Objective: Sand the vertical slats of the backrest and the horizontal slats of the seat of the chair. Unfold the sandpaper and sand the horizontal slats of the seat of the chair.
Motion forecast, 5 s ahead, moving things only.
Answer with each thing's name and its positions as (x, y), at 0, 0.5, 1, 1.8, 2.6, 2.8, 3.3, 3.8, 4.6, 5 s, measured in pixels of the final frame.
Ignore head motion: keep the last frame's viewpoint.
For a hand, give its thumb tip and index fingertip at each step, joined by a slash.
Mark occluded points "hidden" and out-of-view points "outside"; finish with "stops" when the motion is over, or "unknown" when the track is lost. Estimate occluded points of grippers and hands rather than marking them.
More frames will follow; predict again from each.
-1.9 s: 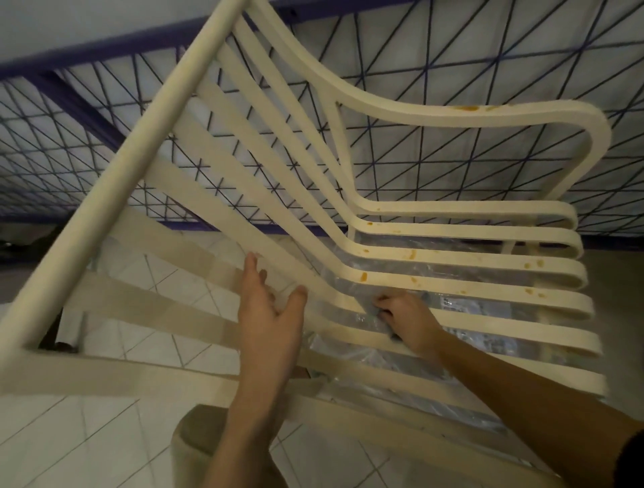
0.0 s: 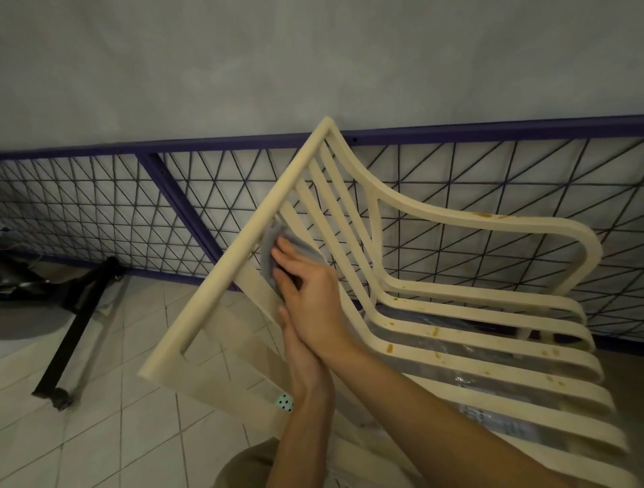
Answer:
gray cloth-like sanding sheet: (279, 254) (293, 281) (330, 321) (392, 390) (608, 446) (627, 452) (562, 472) (502, 443) (514, 426) (528, 423)
right hand: (275, 271)/(275, 246) (301, 288)/(303, 269) (339, 323)/(332, 309) (403, 383)/(398, 384) (626, 437)/(621, 446) outside/(635, 442) (571, 458)/(567, 445) (549, 459)/(543, 435) (589, 437)/(561, 418) (628, 390)/(623, 422)

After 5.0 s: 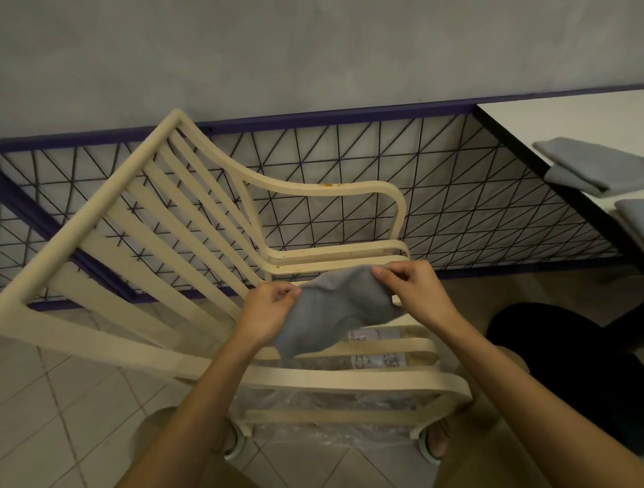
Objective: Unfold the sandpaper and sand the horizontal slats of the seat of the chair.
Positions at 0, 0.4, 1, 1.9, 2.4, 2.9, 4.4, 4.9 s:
gray cloth-like sanding sheet: (333, 308) (335, 303) (388, 292) (388, 296) (392, 296) (391, 296) (390, 298) (383, 299)
left hand: (297, 287)/(306, 295) (334, 285)/(339, 289) (375, 275)/(382, 274) (348, 349)/(348, 320) (337, 351)/(336, 316) stops
right hand: (374, 266)/(379, 289) (333, 314)/(324, 309) (385, 294)/(382, 275) (375, 312)/(377, 291) (377, 314)/(385, 289) (387, 317)/(389, 291) (384, 313)/(389, 291) (376, 313)/(379, 290)

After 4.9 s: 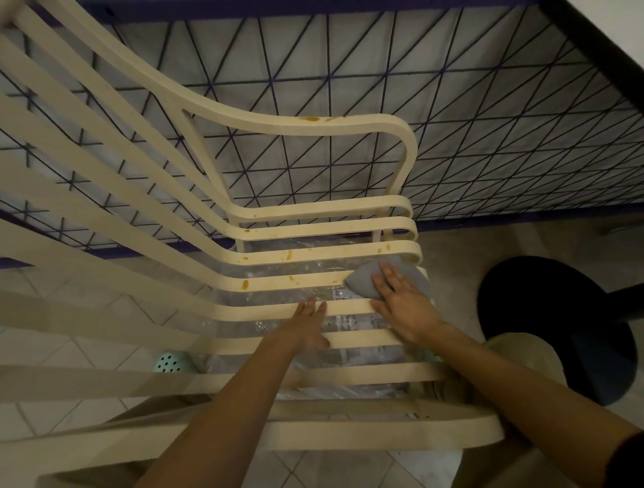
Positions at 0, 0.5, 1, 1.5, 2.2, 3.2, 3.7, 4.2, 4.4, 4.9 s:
gray cloth-like sanding sheet: (382, 279) (384, 279) (383, 278) (380, 278) (399, 278) (399, 279) (376, 279) (319, 283) (340, 281) (360, 280)
left hand: (326, 341)/(322, 299) (327, 341)/(322, 299) (328, 342)/(322, 298) (328, 341)/(321, 299) (312, 329)/(302, 296) (309, 335)/(295, 299) (298, 330)/(286, 300) (278, 344)/(259, 307) (281, 348)/(260, 306) (284, 353)/(260, 304)
right hand: (374, 297)/(377, 266) (360, 303)/(367, 267) (357, 306)/(362, 269) (354, 304)/(359, 269) (388, 303)/(389, 270) (387, 306)/(387, 272) (349, 308)/(355, 272) (295, 310)/(298, 276) (326, 305)/(322, 274) (337, 312)/(341, 274)

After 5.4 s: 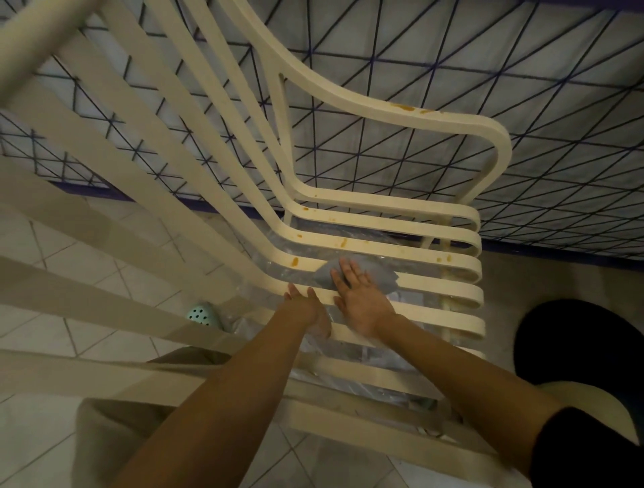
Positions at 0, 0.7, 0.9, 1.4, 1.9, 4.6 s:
gray cloth-like sanding sheet: (354, 274) (372, 276) (347, 271) (301, 266) (300, 267) (334, 270)
right hand: (336, 294)/(335, 265) (352, 298)/(351, 266) (327, 292)/(326, 262) (295, 282)/(287, 255) (295, 282)/(285, 255) (326, 284)/(319, 258)

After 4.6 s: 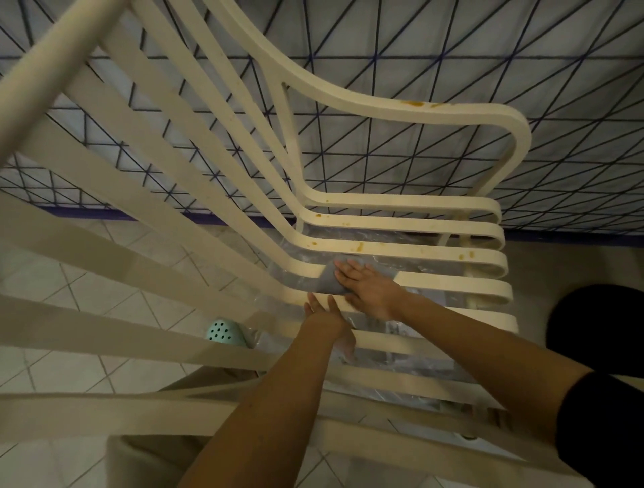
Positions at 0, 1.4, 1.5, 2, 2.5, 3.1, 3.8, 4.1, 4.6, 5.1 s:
gray cloth-like sanding sheet: (352, 276) (493, 277) (498, 276) (519, 257) (484, 246) (477, 256) (481, 255) (474, 257) (410, 253) (445, 255)
left hand: (349, 357)/(327, 295) (393, 315)/(378, 278) (394, 318)/(378, 278) (395, 323)/(378, 278) (399, 325)/(380, 279) (398, 326)/(379, 279) (395, 326)/(378, 278) (386, 309)/(375, 271) (380, 321)/(356, 269) (368, 325)/(357, 269)
right hand: (346, 291)/(336, 265) (475, 286)/(496, 286) (490, 287)/(491, 292) (536, 253)/(523, 244) (491, 261)/(490, 235) (478, 271)/(460, 237) (481, 274)/(480, 246) (445, 272)/(453, 240) (378, 272)/(389, 239) (430, 278)/(422, 247)

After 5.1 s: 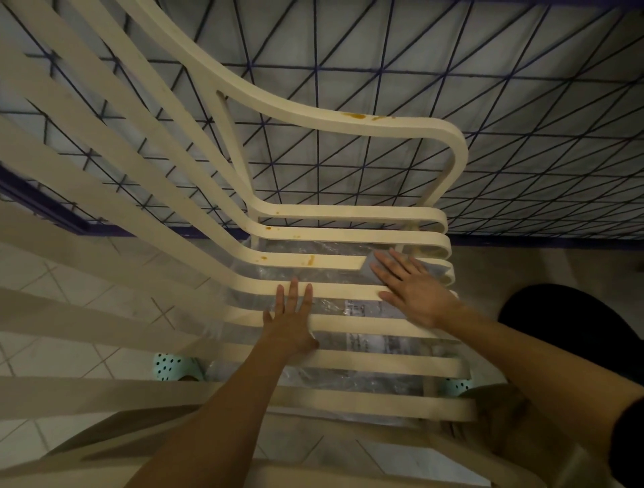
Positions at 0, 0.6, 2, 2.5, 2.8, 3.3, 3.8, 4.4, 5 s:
gray cloth-like sanding sheet: (394, 267) (385, 267) (410, 265) (405, 268) (360, 266) (285, 264) (237, 260) (199, 220) (207, 221)
left hand: (321, 342)/(309, 284) (322, 339)/(309, 283) (323, 339)/(309, 283) (322, 339)/(308, 283) (313, 334)/(305, 282) (269, 328)/(264, 283) (267, 323)/(266, 284) (68, 74)/(102, 66) outside
right hand: (381, 290)/(373, 259) (362, 294)/(364, 256) (409, 285)/(403, 256) (371, 281)/(389, 251) (330, 285)/(342, 253) (260, 278)/(268, 252) (231, 256)/(230, 251) (203, 228)/(195, 212) (215, 226)/(214, 207)

